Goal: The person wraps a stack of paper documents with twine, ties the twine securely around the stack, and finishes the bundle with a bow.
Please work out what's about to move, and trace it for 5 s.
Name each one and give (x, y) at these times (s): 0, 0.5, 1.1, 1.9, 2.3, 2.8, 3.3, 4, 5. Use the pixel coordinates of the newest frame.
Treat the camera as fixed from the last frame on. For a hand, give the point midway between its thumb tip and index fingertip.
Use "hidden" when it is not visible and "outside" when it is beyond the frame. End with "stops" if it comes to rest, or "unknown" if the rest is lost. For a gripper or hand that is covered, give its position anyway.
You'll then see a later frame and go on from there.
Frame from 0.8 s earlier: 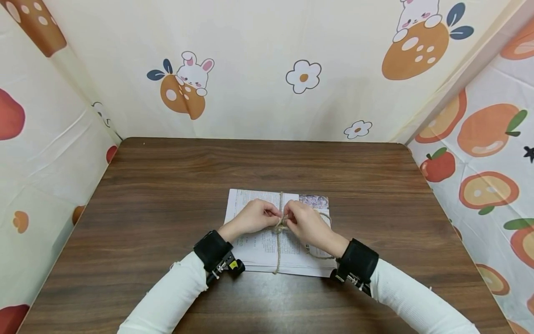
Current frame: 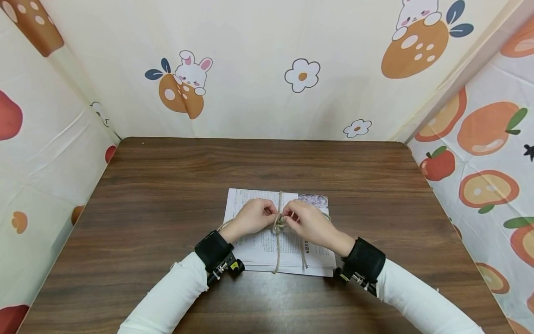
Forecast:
brown jute twine: (279, 224) (278, 221) (279, 218) (287, 218) (289, 218) (290, 216) (288, 218) stops
left hand: (277, 219) (274, 218) (268, 215) (254, 214) (254, 216) (253, 215) (253, 211) (247, 213) (248, 210)
right hand: (284, 220) (282, 225) (294, 218) (307, 216) (309, 216) (313, 214) (301, 216) (316, 207) (315, 208)

